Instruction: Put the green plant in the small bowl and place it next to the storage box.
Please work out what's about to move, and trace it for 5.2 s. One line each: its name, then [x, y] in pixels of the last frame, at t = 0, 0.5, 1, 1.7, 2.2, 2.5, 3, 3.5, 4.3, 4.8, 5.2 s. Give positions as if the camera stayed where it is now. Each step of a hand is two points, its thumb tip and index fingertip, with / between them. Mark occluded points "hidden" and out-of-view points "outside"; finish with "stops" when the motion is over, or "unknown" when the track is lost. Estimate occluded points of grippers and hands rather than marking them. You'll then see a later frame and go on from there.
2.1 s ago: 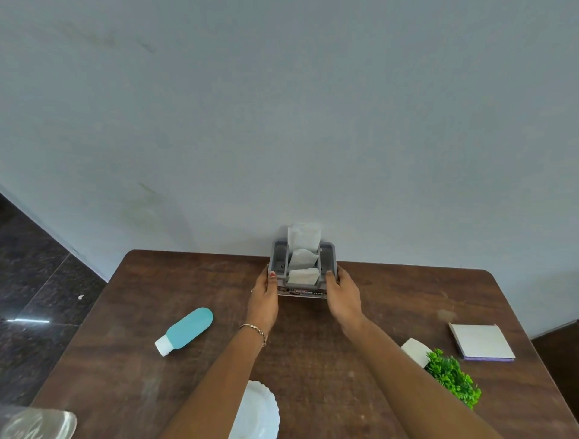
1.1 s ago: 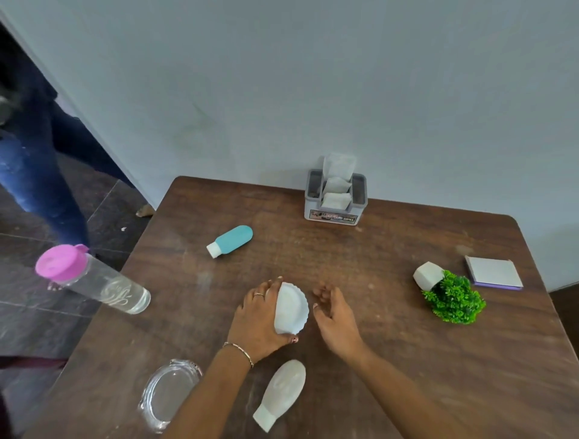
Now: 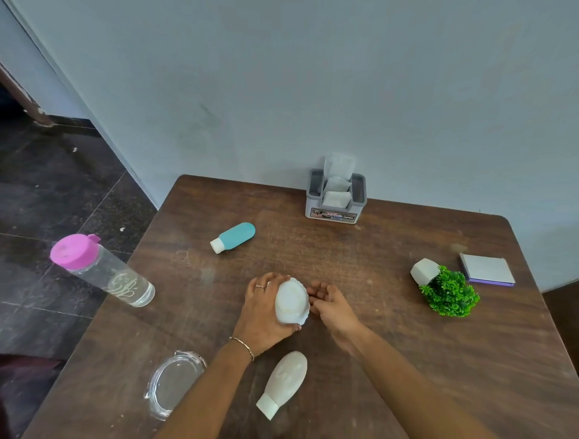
small white scalloped bowl: [292, 302] [299, 289] [331, 255] [393, 209] [395, 207] [394, 212] stops
small green plant in white pot: [446, 290] [446, 290] [446, 290] [446, 290] [446, 290] [446, 290] [452, 295] [439, 266] [401, 184] [400, 194] [402, 196]
left hand: [303, 324]/[287, 277] [313, 300]/[287, 269] [311, 244]/[336, 247] [397, 218]/[389, 210] [393, 218]/[389, 214] [406, 249]/[402, 231] [430, 292]/[469, 271] [420, 269]/[428, 254] [402, 198]/[393, 183] [393, 206]/[388, 188] [394, 208]/[387, 179]
right hand: [311, 306]/[310, 289] [331, 273]/[312, 273] [360, 240]/[348, 243] [417, 213]/[413, 210] [415, 212]/[412, 213] [449, 223]/[442, 230] [474, 281]/[461, 296] [472, 268]/[459, 265] [425, 179]/[416, 180] [415, 184]/[409, 186] [418, 192]/[416, 189]

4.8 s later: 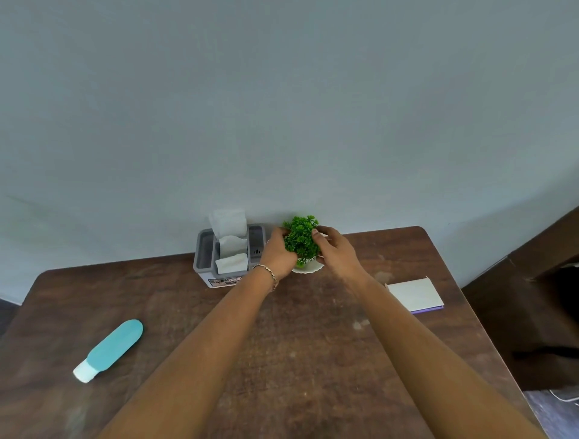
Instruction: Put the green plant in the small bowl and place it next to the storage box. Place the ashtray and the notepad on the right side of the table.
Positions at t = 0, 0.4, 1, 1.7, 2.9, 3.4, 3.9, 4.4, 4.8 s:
clear glass ashtray: outside outside outside outside outside outside [195, 415] [356, 294] [363, 253]
left hand: [299, 255]/[291, 233] [297, 259]/[286, 225] [365, 320]/[354, 276] outside outside outside [134, 416]/[201, 408] [342, 301]/[354, 308] [358, 268]/[366, 262]
right hand: [311, 229]/[310, 227] [317, 236]/[318, 230] [403, 323]/[400, 314] outside outside outside outside/[208, 421] [373, 297]/[373, 286] [381, 253]/[378, 248]

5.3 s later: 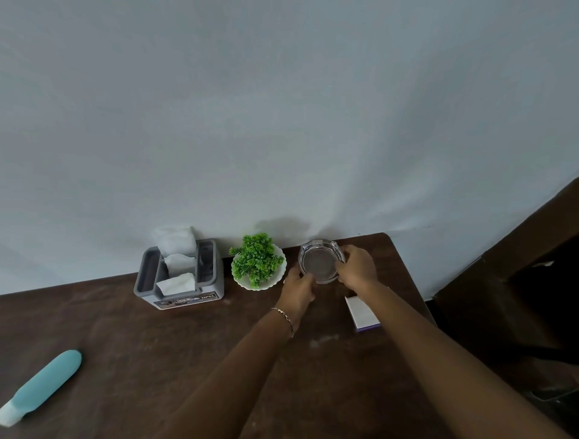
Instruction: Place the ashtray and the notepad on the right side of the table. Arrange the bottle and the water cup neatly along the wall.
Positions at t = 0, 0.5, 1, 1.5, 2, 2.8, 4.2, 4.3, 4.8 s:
white notepad with purple edge: [364, 312] [364, 312] [374, 309] [377, 268] [370, 251] stops
left hand: [313, 279]/[317, 268] [323, 296]/[312, 283] [356, 325]/[364, 320] [363, 292]/[366, 278] [360, 282]/[358, 266] [390, 418]/[413, 403] outside outside outside
right hand: [337, 263]/[335, 254] [350, 258]/[352, 251] [397, 306]/[396, 294] [396, 270]/[402, 259] [390, 257]/[392, 246] [456, 399]/[447, 383] outside outside outside

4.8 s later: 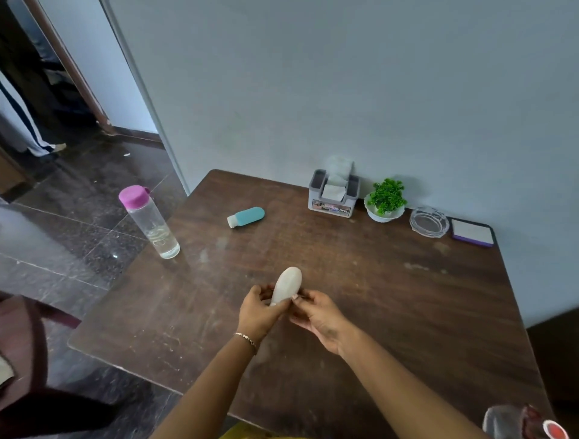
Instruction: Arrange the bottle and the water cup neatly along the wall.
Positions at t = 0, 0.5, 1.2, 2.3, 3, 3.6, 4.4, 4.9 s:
beige squeeze bottle: [286, 287] [278, 243] [281, 202] [295, 181] stops
teal squeeze bottle: [247, 216] [247, 216] [255, 217] [279, 175] stops
glass perfume bottle with red cap: [518, 425] [518, 425] [518, 425] [518, 425] [518, 425] [518, 425] [518, 425] [509, 432]
left hand: [293, 300]/[276, 288] [265, 231]/[269, 237] [250, 220]/[249, 199] [285, 176]/[272, 164] [285, 182]/[271, 164] [290, 217]/[287, 202] [479, 399]/[489, 379] [485, 428]/[496, 394]
right hand: [291, 297]/[287, 294] [279, 241]/[278, 241] [278, 200]/[285, 195] [298, 176]/[296, 164] [295, 180]/[300, 163] [314, 226]/[329, 204] [522, 422]/outside [475, 422]/[515, 425]

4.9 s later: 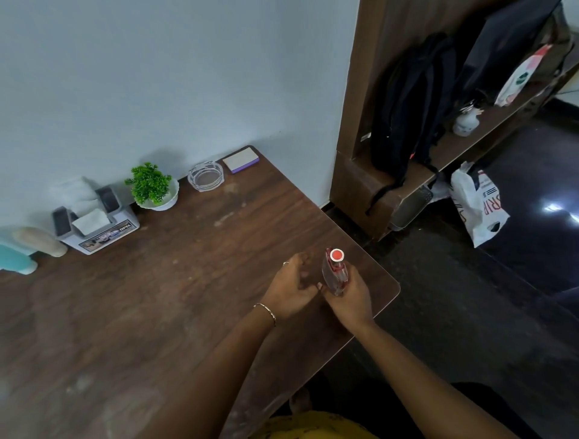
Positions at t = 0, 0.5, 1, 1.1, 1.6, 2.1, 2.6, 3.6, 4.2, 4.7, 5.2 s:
glass perfume bottle with red cap: [335, 272] [321, 264] [185, 278] [152, 287] outside outside outside outside stops
left hand: [318, 289]/[312, 260] [304, 284]/[297, 257] [198, 286]/[170, 263] [160, 296]/[132, 276] outside outside outside outside outside outside outside
right hand: [317, 287]/[334, 265] [309, 275]/[314, 267] [185, 301]/[179, 280] [150, 314]/[143, 293] outside outside [33, 297]/[30, 286] [20, 302]/[16, 287] outside outside outside

